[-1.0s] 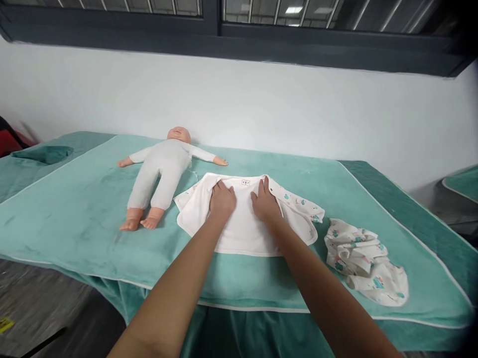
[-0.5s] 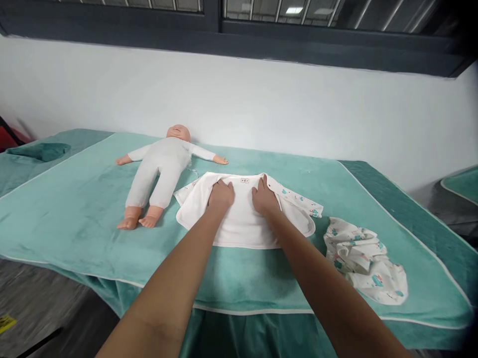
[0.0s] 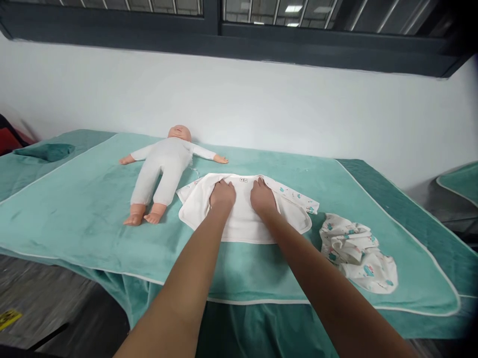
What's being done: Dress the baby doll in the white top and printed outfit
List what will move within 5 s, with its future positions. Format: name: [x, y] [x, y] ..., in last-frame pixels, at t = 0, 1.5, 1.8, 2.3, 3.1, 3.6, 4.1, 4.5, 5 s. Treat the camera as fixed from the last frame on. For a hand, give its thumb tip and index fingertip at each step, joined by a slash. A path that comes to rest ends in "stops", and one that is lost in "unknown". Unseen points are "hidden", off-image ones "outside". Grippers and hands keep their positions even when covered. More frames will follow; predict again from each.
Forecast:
left hand: [229, 183]/[221, 183] [237, 190]/[230, 181] [238, 188]/[231, 178] [238, 191]/[229, 181] [238, 203]/[230, 191] [237, 240]/[232, 219] [228, 262]/[225, 241] [229, 259]/[220, 244] [225, 261]/[216, 257]
right hand: [255, 190]/[253, 184] [243, 189]/[252, 180] [243, 187]/[253, 179] [243, 191]/[251, 182] [243, 208]/[247, 195] [247, 252]/[249, 228] [257, 256]/[256, 242] [260, 246]/[261, 249] [261, 248]/[263, 251]

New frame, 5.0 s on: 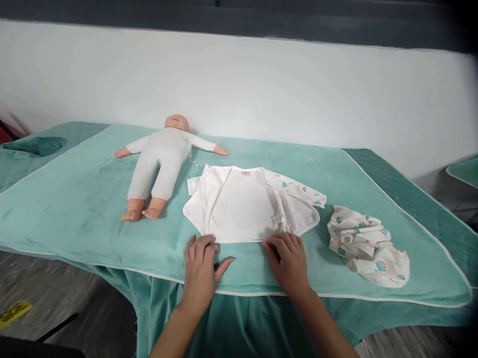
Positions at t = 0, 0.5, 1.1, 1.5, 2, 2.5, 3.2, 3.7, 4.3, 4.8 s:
left hand: [229, 256]/[219, 252] [229, 250]/[221, 241] [236, 208]/[227, 194] [236, 209]/[227, 194] unknown
right hand: [266, 243]/[267, 245] [257, 224]/[254, 225] [250, 202]/[259, 188] [252, 202]/[263, 189] [253, 205]/[260, 192] [271, 189]/[271, 177] [312, 191]/[318, 196] [321, 175]/[324, 175] [271, 188]/[271, 175] [268, 194]/[267, 183]

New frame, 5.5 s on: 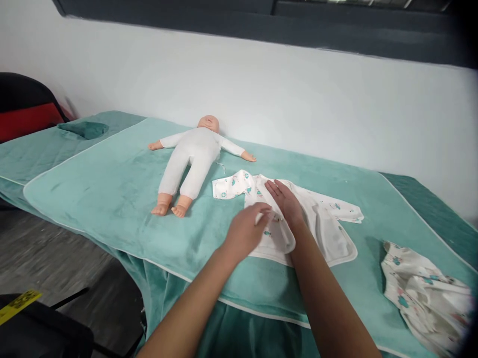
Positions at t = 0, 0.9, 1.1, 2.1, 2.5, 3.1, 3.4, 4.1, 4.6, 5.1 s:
white baby top with printed sleeves: [280, 220] [281, 220] [282, 220] [282, 222] [282, 222] [281, 223] [272, 221] [268, 220] stops
left hand: [265, 212]/[270, 207] [220, 195]/[220, 194] [223, 194]/[221, 191] [206, 198]/[212, 190] [277, 250]/[276, 230] [272, 241]/[273, 244] [227, 229]/[225, 229] [254, 230]/[254, 219] [212, 206]/[213, 208] [213, 204]/[209, 196]
right hand: [273, 183]/[269, 176] [252, 197]/[259, 188] [261, 195]/[260, 192] [272, 186]/[272, 194] [282, 183]/[273, 188] unknown

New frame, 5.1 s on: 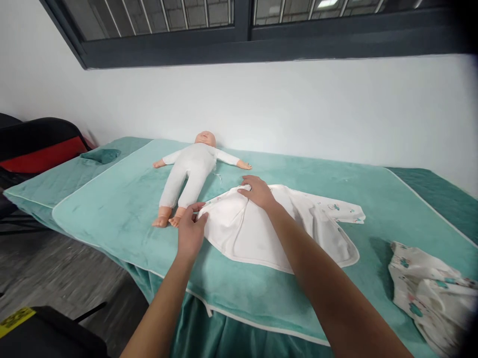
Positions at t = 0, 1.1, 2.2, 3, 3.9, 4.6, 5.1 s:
baby doll: [195, 165] [195, 165] [195, 165] [195, 165] [193, 169] [236, 182] [276, 210]
left hand: [208, 214]/[205, 207] [226, 243]/[231, 244] [220, 234]/[216, 247] [218, 234]/[213, 249] [182, 169]/[181, 167] [223, 177]/[226, 172] unknown
right hand: [240, 189]/[241, 186] [223, 210]/[224, 196] [283, 199]/[285, 188] [310, 243]/[316, 223] [201, 145]/[213, 147] [238, 144]/[241, 150] [276, 168]/[284, 163]

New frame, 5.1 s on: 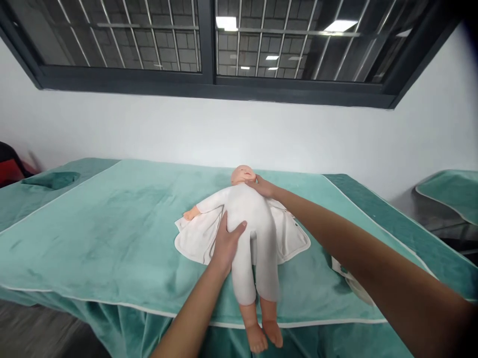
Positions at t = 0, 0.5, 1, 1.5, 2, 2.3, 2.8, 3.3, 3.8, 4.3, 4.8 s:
white baby top with printed sleeves: [245, 227] [245, 227] [245, 227] [243, 235] [244, 234] [241, 230] [247, 230] [252, 227] [257, 225] [254, 223] [248, 222]
baby doll: [249, 216] [246, 214] [249, 216] [260, 216] [261, 217] [260, 218] [259, 217] [250, 216] [250, 218] [249, 219] [246, 214]
right hand: [244, 180]/[251, 176] [241, 178]/[246, 172] [211, 207]/[211, 203] [229, 198]/[224, 195] [230, 199]/[225, 197] [221, 202]/[221, 200] [277, 191]/[277, 203] [269, 200]/[270, 201] [267, 203]/[267, 204] [268, 204]/[267, 204] [264, 197]/[264, 197]

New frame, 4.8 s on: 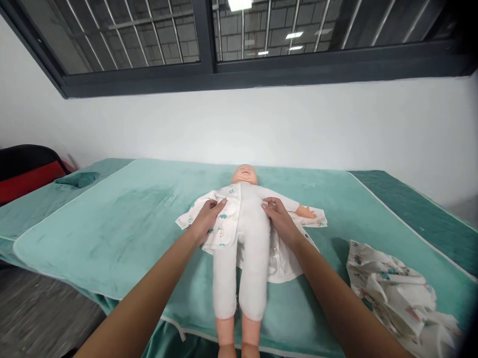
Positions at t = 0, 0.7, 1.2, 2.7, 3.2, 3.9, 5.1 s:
white baby top with printed sleeves: [249, 229] [242, 209] [238, 209] [242, 211] [242, 208] [246, 210] [236, 196]
baby doll: [243, 222] [232, 200] [231, 202] [233, 201] [230, 199] [225, 198] [225, 200]
left hand: [225, 199]/[223, 205] [209, 208]/[211, 199] [207, 223]/[207, 216] [175, 198]/[181, 188] [217, 177]/[221, 169] [255, 185]/[260, 184] [239, 169]/[244, 170]
right hand: [264, 203]/[266, 201] [251, 190]/[254, 188] [251, 191]/[256, 190] [294, 197]/[294, 197] [295, 193]/[293, 187] [270, 200]/[279, 198] [244, 207]/[239, 196]

